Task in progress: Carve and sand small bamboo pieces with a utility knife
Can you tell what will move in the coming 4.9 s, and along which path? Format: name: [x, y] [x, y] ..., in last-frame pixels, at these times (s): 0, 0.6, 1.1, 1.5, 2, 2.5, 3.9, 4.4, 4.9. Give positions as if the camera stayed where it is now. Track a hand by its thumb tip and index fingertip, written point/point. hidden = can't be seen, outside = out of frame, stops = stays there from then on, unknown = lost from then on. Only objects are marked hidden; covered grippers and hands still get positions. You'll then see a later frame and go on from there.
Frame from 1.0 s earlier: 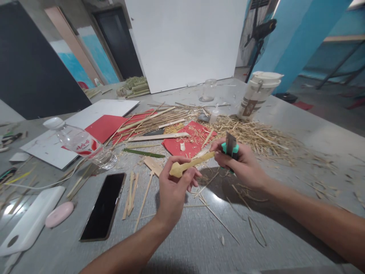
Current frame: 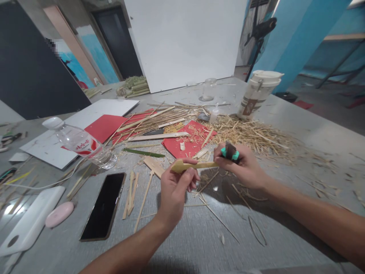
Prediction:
flat carved bamboo piece: [193, 166] [197, 168] [196, 172] [192, 178] [194, 175] [183, 164] [187, 173] stops
green and black utility knife: [230, 153] [230, 155] [229, 155] [227, 153] [224, 155] [209, 163] [206, 167] stops
left hand: [193, 167]/[196, 164] [192, 164]/[198, 164] [189, 162]/[197, 168] [182, 158]/[194, 165] [189, 159]/[195, 164] [182, 157]/[192, 168] [185, 159]/[193, 175] [185, 160]/[192, 182] [186, 159]/[194, 175]
right hand: [212, 159]/[220, 165] [210, 160]/[220, 166] [211, 158]/[220, 166] [211, 158]/[219, 166] [208, 154]/[219, 163] [204, 158]/[211, 175] [202, 166]/[208, 178] [201, 167]/[205, 180] [202, 168]/[203, 179]

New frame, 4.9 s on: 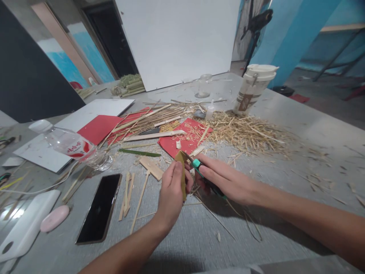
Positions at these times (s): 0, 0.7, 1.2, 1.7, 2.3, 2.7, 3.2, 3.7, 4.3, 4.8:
flat carved bamboo piece: [182, 174] [182, 172] [182, 164] [181, 166] stops
green and black utility knife: [200, 167] [205, 160] [204, 161] [202, 165] [202, 166] [202, 167] [201, 168] [204, 161] [200, 166] [200, 166]
left hand: [180, 159]/[189, 174] [180, 158]/[189, 167] [184, 157]/[183, 154] [199, 169]/[186, 160] [201, 167]/[191, 162] [202, 168]/[191, 168] [203, 169]/[193, 175] [185, 161]/[188, 169] [183, 161]/[188, 170] [179, 160]/[185, 169]
right hand: [196, 167]/[198, 177] [200, 160]/[202, 170] [199, 165]/[202, 166] [199, 172]/[198, 166] [198, 174]/[199, 169] [198, 175]/[196, 167] [199, 176]/[198, 169] [198, 158]/[209, 174] [194, 164]/[206, 179] [195, 164]/[203, 178]

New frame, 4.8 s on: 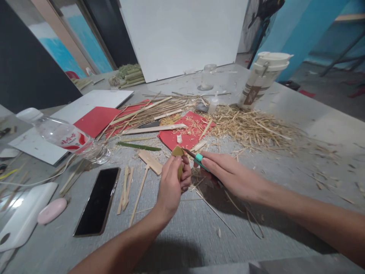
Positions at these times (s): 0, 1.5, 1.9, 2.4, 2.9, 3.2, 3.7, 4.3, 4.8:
flat carved bamboo piece: [180, 161] [180, 162] [177, 161] [176, 161] [177, 161] [180, 153] [180, 158] [182, 160] [184, 168]
left hand: [180, 154]/[186, 164] [183, 154]/[188, 165] [177, 152]/[183, 163] [177, 151]/[182, 163] [179, 150]/[182, 160] [186, 152]/[184, 154] [203, 163]/[187, 160] [205, 164]/[192, 163] [200, 161]/[192, 172]
right hand: [197, 159]/[205, 174] [197, 159]/[204, 173] [196, 161]/[204, 174] [195, 161]/[203, 175] [197, 159]/[203, 171] [200, 161]/[199, 160] [202, 167]/[203, 163] [203, 170]/[203, 164] [204, 164]/[204, 158]

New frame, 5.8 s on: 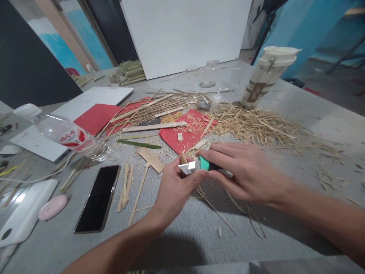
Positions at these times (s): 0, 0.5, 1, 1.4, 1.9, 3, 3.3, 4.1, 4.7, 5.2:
flat carved bamboo piece: [183, 162] [181, 164] [181, 164] [186, 173] [182, 164] [181, 168] [181, 164] [180, 165] [181, 167] [178, 165]
left hand: [210, 168]/[194, 173] [212, 170]/[196, 171] [211, 173]/[193, 179] [208, 166]/[196, 189] [215, 177]/[197, 180] [212, 174]/[198, 183] [214, 177]/[196, 180] [217, 175]/[193, 179] [212, 172]/[193, 182] [207, 165]/[193, 176]

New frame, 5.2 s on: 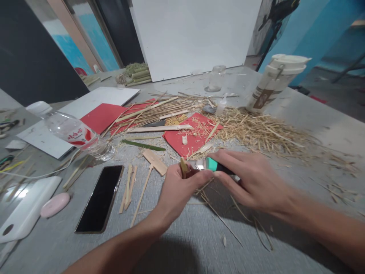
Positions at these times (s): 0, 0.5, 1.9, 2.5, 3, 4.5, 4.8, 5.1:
flat carved bamboo piece: [184, 168] [186, 169] [191, 169] [189, 168] [189, 167] [189, 170] [187, 171] [186, 170]
green and black utility knife: [214, 165] [213, 172] [214, 177] [213, 172] stops
left hand: [214, 170]/[198, 181] [224, 177]/[199, 187] [220, 182]/[197, 194] [224, 186]/[203, 187] [225, 179]/[198, 188] [229, 183]/[198, 190] [225, 180]/[196, 192] [225, 178]/[198, 188]
right hand: [213, 172]/[215, 170] [212, 179]/[209, 174] [214, 187]/[210, 176] [213, 179]/[213, 175] stops

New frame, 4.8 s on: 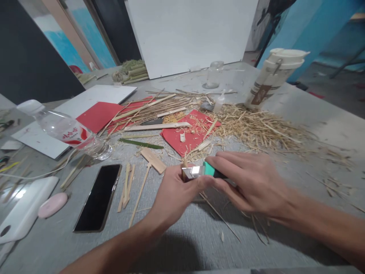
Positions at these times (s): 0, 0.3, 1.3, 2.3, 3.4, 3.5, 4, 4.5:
left hand: [222, 177]/[193, 189] [222, 174]/[196, 185] [220, 173]/[196, 185] [226, 178]/[197, 184] [224, 174]/[197, 187] [223, 173]/[196, 189] [227, 183]/[198, 182] [224, 179]/[197, 182]

